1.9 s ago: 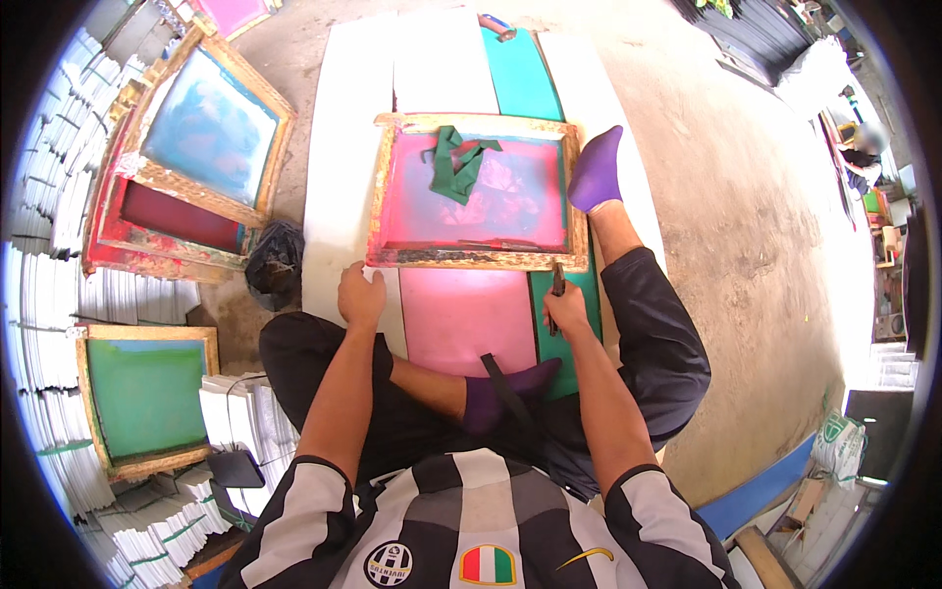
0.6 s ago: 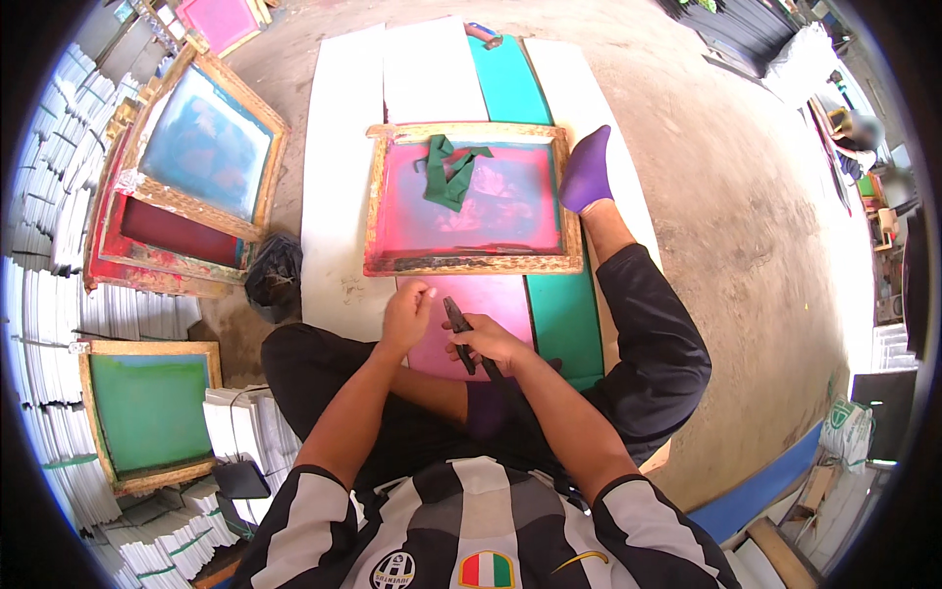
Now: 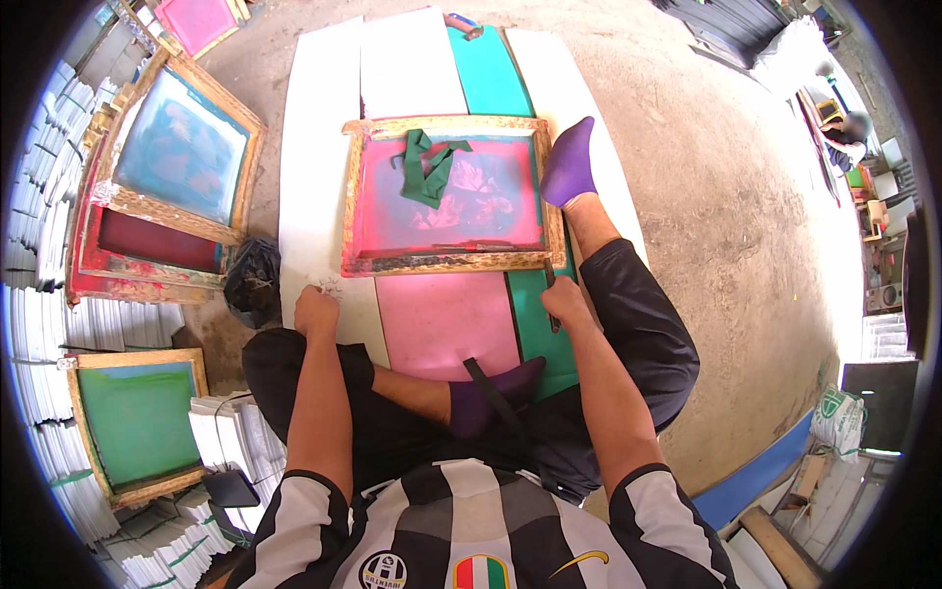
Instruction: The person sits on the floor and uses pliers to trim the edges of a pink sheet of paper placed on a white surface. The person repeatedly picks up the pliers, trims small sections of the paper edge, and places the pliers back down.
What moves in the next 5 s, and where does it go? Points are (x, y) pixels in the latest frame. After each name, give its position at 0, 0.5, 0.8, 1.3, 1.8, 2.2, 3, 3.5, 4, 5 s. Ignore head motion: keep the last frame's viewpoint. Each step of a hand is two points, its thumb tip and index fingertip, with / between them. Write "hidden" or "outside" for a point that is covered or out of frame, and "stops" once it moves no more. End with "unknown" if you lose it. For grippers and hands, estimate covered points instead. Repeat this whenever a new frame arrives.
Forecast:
dark metal pliers: (552, 290) (552, 285) (552, 284) (532, 289) (446, 319) (469, 312) (547, 284) (550, 279) (552, 288) (552, 279)
left hand: (326, 293)/(318, 292) (346, 281)/(335, 270) (352, 283)/(342, 270) (358, 269)/(347, 259) (425, 295)/(423, 292) (388, 280)/(384, 281) (332, 290)/(325, 293) (347, 282)/(340, 271) stops
right hand: (550, 292)/(551, 293) (551, 291)/(550, 291) (551, 288)/(554, 285) (525, 298)/(526, 296) (439, 335)/(436, 329) (461, 319)/(460, 310) (542, 289)/(545, 291) (550, 287)/(549, 292) (542, 293)/(545, 295) (551, 290)/(552, 291)

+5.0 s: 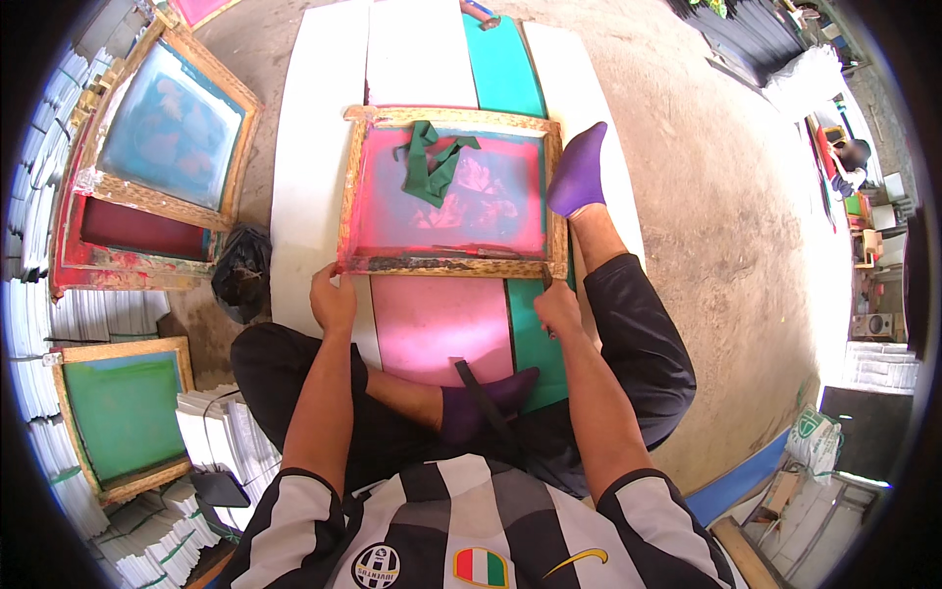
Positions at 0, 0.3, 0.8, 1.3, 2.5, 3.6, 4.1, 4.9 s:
dark metal pliers: (549, 286) (547, 285) (548, 278) (535, 290) (495, 305) (547, 285) (547, 282) (447, 323)
left hand: (344, 274)/(336, 265) (342, 273)/(336, 264) (346, 271)/(338, 258) (347, 265)/(339, 258) (333, 271)/(329, 277) (332, 272)/(323, 271) (344, 266)/(338, 259) (430, 296)/(431, 300)
right hand: (548, 298)/(548, 298) (546, 292)/(550, 287) (546, 285)/(549, 278) (525, 300)/(527, 298) (483, 306)/(484, 306) (545, 292)/(544, 296) (544, 291)/(545, 289) (442, 345)/(443, 339)

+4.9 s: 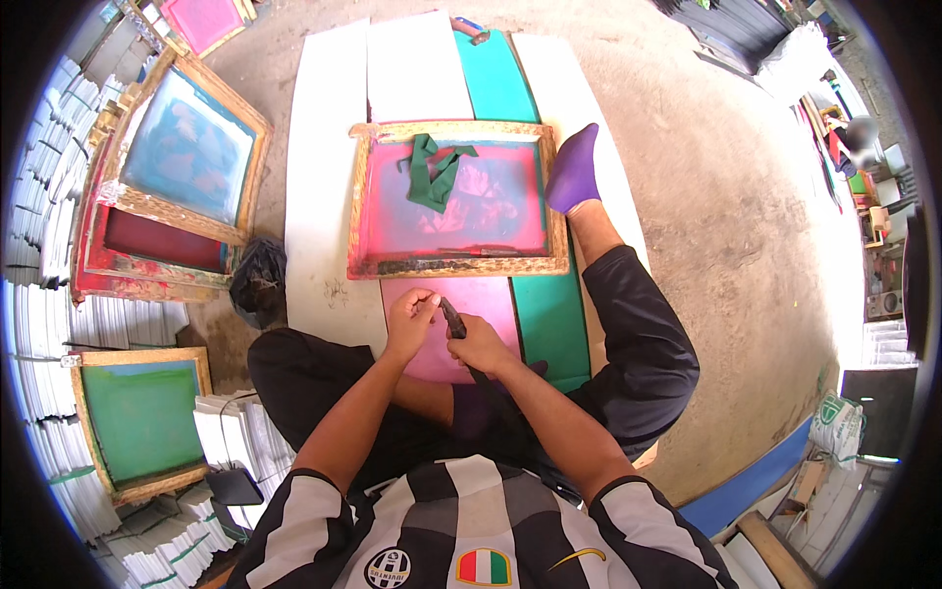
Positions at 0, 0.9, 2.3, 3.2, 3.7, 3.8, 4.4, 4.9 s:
dark metal pliers: (455, 322) (540, 292) (533, 294) (454, 323) (508, 311) (524, 303) (545, 294) (541, 291)
left hand: (438, 297)/(438, 301) (337, 288)/(328, 290) (359, 288)/(346, 282) (432, 298)/(431, 294) (365, 287)/(360, 285) (348, 285)/(344, 284) (347, 290)/(341, 290) (345, 291)/(338, 292)
right hand: (451, 344)/(452, 339) (536, 302)/(541, 298) (526, 301)/(527, 300) (444, 340)/(442, 332) (497, 315)/(497, 308) (513, 307)/(514, 302) (534, 301)/(538, 299) (538, 298)/(539, 299)

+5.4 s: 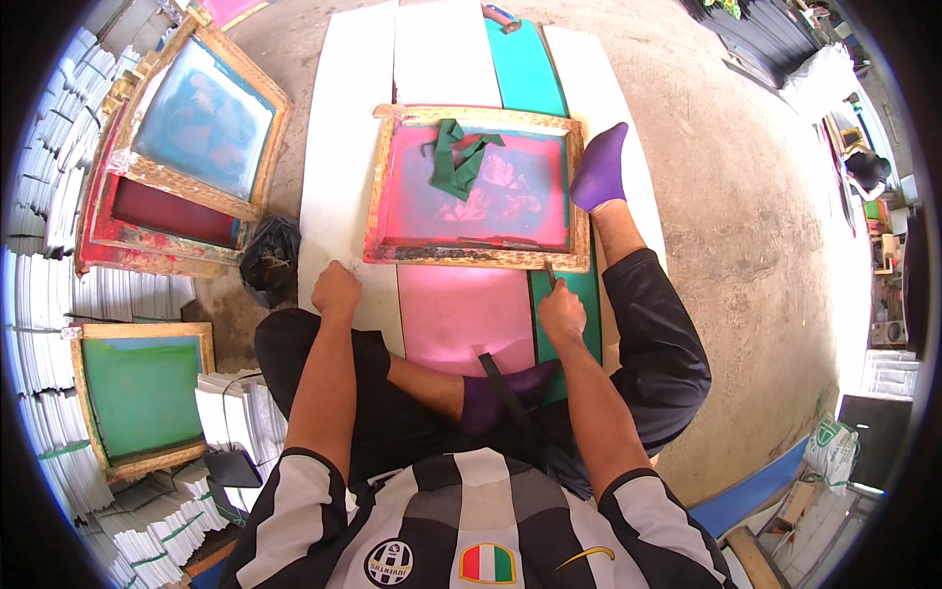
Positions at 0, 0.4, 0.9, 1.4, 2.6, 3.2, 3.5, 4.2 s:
left hand: (348, 273)/(341, 274) (348, 275)/(341, 275) (352, 275)/(345, 276) (353, 268)/(343, 270) (367, 264)/(357, 269) stops
right hand: (552, 296)/(558, 292) (541, 293)/(542, 291) (545, 292)/(546, 295) (549, 294)/(556, 289) (533, 295)/(533, 293) (533, 289)/(536, 288) (528, 280)/(529, 282) (528, 284)/(527, 283)

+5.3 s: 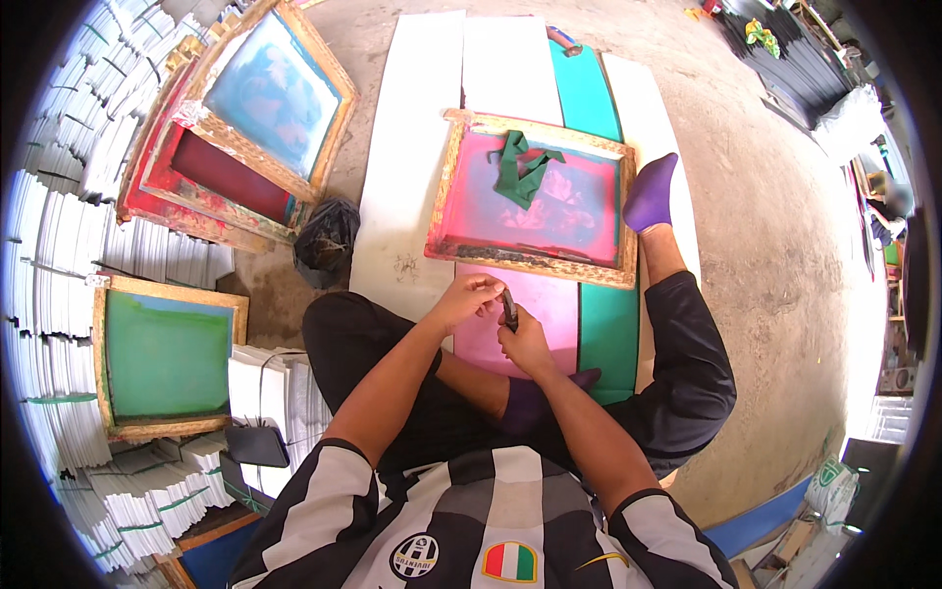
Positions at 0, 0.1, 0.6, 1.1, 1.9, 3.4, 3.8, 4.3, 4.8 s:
dark metal pliers: (509, 311) (507, 313) (502, 324) (588, 305) (602, 304) (513, 316) (507, 323) (600, 302) (604, 300)
left hand: (499, 285)/(506, 289) (497, 286)/(500, 290) (488, 283)/(484, 288) (405, 260)/(394, 259) (417, 263)/(415, 255) (500, 289)/(499, 284) (485, 278)/(480, 277) (399, 260)/(388, 260) (394, 265)/(386, 263)
right hand: (502, 327)/(502, 321) (500, 331)/(499, 324) (492, 328)/(489, 318) (577, 306)/(581, 305) (600, 309)/(599, 309) (504, 333)/(503, 324) (500, 322)/(498, 318) (591, 304)/(596, 307) (596, 304)/(598, 308)

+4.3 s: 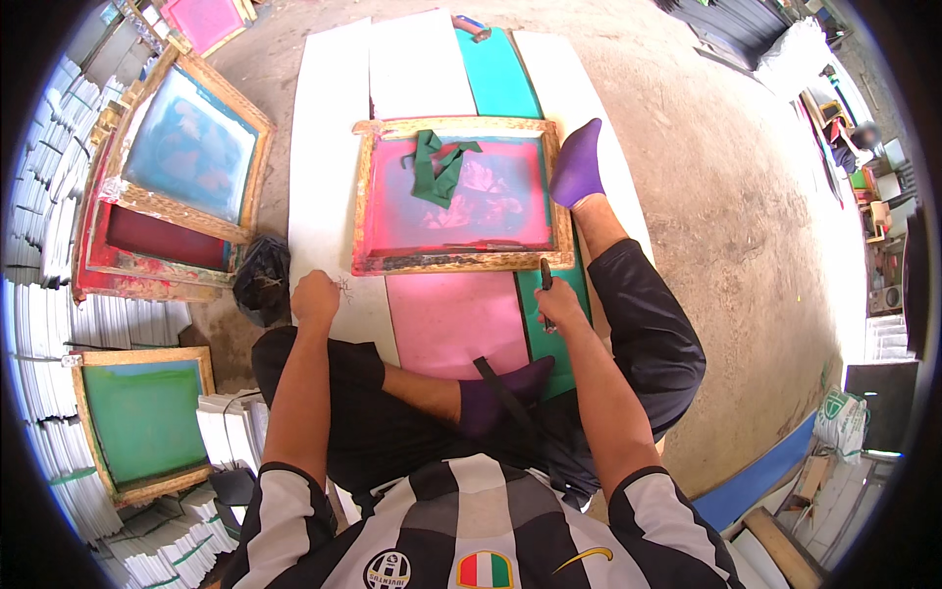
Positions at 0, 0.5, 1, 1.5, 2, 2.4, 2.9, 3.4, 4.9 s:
dark metal pliers: (546, 286) (550, 283) (547, 281) (541, 278) (493, 291) (433, 311) (443, 319) (546, 288) (553, 278)
left hand: (334, 283)/(325, 285) (331, 289)/(325, 288) (340, 285)/(335, 286) (344, 283)/(337, 284) (362, 278)/(359, 280) (409, 288)/(414, 293) (380, 284)/(377, 288) (339, 290)/(332, 291) (348, 290)/(341, 290)
right hand: (537, 290)/(543, 292) (541, 289)/(546, 292) (547, 291)/(545, 294) (537, 289)/(543, 285) (490, 304)/(493, 298) (434, 325)/(434, 318) (434, 324)/(434, 315) (533, 289)/(536, 291) (550, 284)/(555, 286)

